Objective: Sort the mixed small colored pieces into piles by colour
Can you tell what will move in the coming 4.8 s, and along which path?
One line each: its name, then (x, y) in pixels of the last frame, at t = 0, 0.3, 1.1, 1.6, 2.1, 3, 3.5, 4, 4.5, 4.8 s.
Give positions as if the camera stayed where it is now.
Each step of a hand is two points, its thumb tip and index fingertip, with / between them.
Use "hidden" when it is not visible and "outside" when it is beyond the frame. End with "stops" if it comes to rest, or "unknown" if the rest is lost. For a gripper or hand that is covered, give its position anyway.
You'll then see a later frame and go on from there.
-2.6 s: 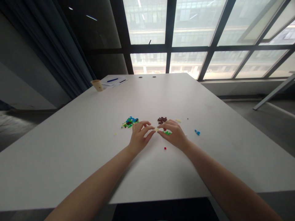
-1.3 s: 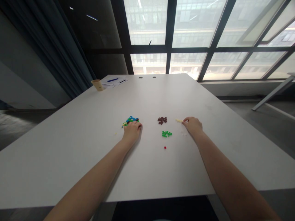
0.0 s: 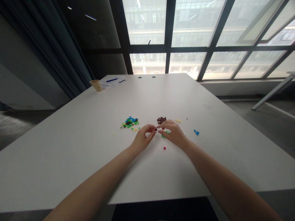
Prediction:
small brown piece: (156, 130) (157, 130) (157, 130) (167, 125) (166, 123) hidden hidden hidden hidden hidden
left hand: (156, 131)/(156, 130) (156, 131)/(155, 128) (155, 131)/(156, 130) (142, 131)/(141, 126) (137, 129)/(141, 128) (140, 129)/(145, 128) (156, 132)/(153, 126) (156, 132)/(152, 128) (155, 131)/(149, 129) (156, 131)/(151, 131)
right hand: (159, 131)/(157, 129) (158, 131)/(157, 131) (159, 131)/(158, 130) (168, 125)/(167, 126) (167, 126)/(165, 127) (168, 128)/(165, 129) (159, 132)/(156, 130) (158, 131)/(157, 132) (158, 132)/(157, 131) (159, 130)/(159, 130)

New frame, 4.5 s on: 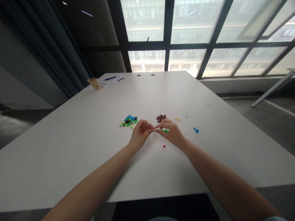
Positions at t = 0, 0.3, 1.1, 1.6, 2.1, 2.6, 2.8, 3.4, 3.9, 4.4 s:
small cream piece: (155, 129) (156, 129) (181, 120) hidden hidden hidden hidden hidden hidden hidden
small cream piece: hidden hidden hidden hidden hidden (154, 129) (156, 130) (157, 128) (178, 117) (180, 121)
left hand: (154, 129)/(148, 127) (154, 129)/(150, 129) (153, 137)/(155, 138) (131, 126)/(134, 126) (134, 124)/(135, 126) (153, 130)/(153, 129) (155, 131)/(154, 127) (155, 129)/(155, 128) (154, 130)/(154, 128) (130, 125)/(134, 124)
right hand: (156, 130)/(155, 129) (158, 128)/(157, 128) (182, 121)/(182, 120) (179, 119)/(179, 120) (177, 118)/(178, 120) (159, 130)/(158, 129) (158, 130)/(157, 130) (159, 130)/(158, 129) (178, 118)/(177, 118) (182, 121)/(182, 121)

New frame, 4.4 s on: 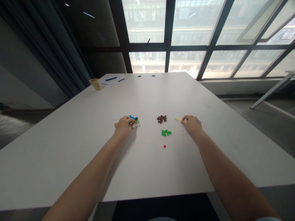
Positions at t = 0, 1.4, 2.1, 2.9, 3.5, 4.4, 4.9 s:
small green piece: hidden (165, 130) (159, 124) (171, 131) (171, 131) hidden hidden
left hand: (132, 124)/(136, 124) (164, 130)/(166, 130) (157, 124)/(156, 122) (133, 123)/(136, 123) (137, 123)/(139, 124) (159, 126)/(157, 121) (159, 125)/(156, 123)
right hand: (183, 121)/(182, 122) (174, 118)/(173, 120) (161, 124)/(160, 125) (173, 131)/(172, 131) (170, 128)/(171, 128) (161, 126)/(161, 125) (162, 125)/(162, 126)

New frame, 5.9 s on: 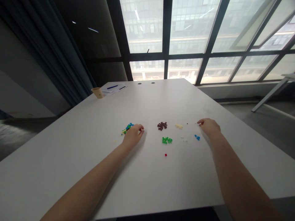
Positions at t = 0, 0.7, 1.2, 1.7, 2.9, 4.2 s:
small cream piece: (199, 125) (190, 125) (183, 126) hidden hidden hidden
small cream piece: hidden hidden hidden hidden (159, 137) (182, 128)
left hand: (143, 131)/(144, 131) (164, 161)/(164, 162) (163, 158)/(163, 158) (135, 130)/(136, 131) (156, 139)/(159, 137) (129, 123)/(129, 124)
right hand: (202, 125)/(199, 124) (191, 123)/(190, 124) (186, 125)/(183, 126) (184, 124)/(181, 125) (161, 137)/(160, 138) (184, 129)/(184, 128)

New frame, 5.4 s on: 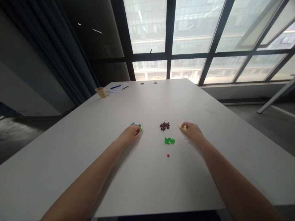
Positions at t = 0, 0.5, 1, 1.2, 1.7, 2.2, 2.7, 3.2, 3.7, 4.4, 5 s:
small cream piece: hidden (159, 136) (161, 134) (161, 134) (161, 135) (181, 129) (182, 129) hidden hidden hidden hidden
tiny yellow piece: hidden hidden hidden hidden hidden hidden hidden hidden hidden (160, 137) (189, 148)
left hand: (137, 133)/(139, 134) (158, 136)/(160, 134) (161, 135)/(158, 131) (161, 135)/(158, 131) (161, 135)/(157, 130) (146, 131)/(145, 130) (141, 130)/(141, 130) (140, 137)/(141, 138) (156, 135)/(157, 136) (161, 136)/(158, 129) (160, 139)/(159, 131)
right hand: (181, 127)/(182, 129) (168, 133)/(167, 135) (162, 135)/(163, 135) (163, 135)/(162, 136) (162, 135)/(161, 135) (182, 128)/(181, 129) (185, 128)/(183, 128) (178, 128)/(176, 129) (168, 133)/(166, 135) (163, 136)/(160, 138) (193, 147)/(190, 147)

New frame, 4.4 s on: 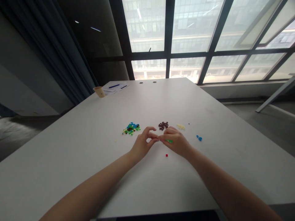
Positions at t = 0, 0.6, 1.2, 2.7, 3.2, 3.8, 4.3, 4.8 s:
tiny yellow piece: (159, 139) (188, 150) (189, 153) (191, 156) stops
small cream piece: hidden hidden hidden (160, 140) (161, 142) (186, 128) (186, 129) hidden
left hand: (159, 139)/(156, 131) (158, 141)/(157, 133) (153, 136)/(153, 129) (160, 141)/(159, 137) (160, 142)/(159, 135) (133, 137)/(132, 135) (119, 143)/(121, 140) (135, 133)/(135, 132)
right hand: (161, 139)/(158, 140) (193, 149)/(189, 150) (193, 152)/(191, 151) (168, 140)/(174, 144) (163, 142)/(159, 142) (187, 126)/(186, 126) (190, 129)/(188, 128) (187, 126)/(184, 125)

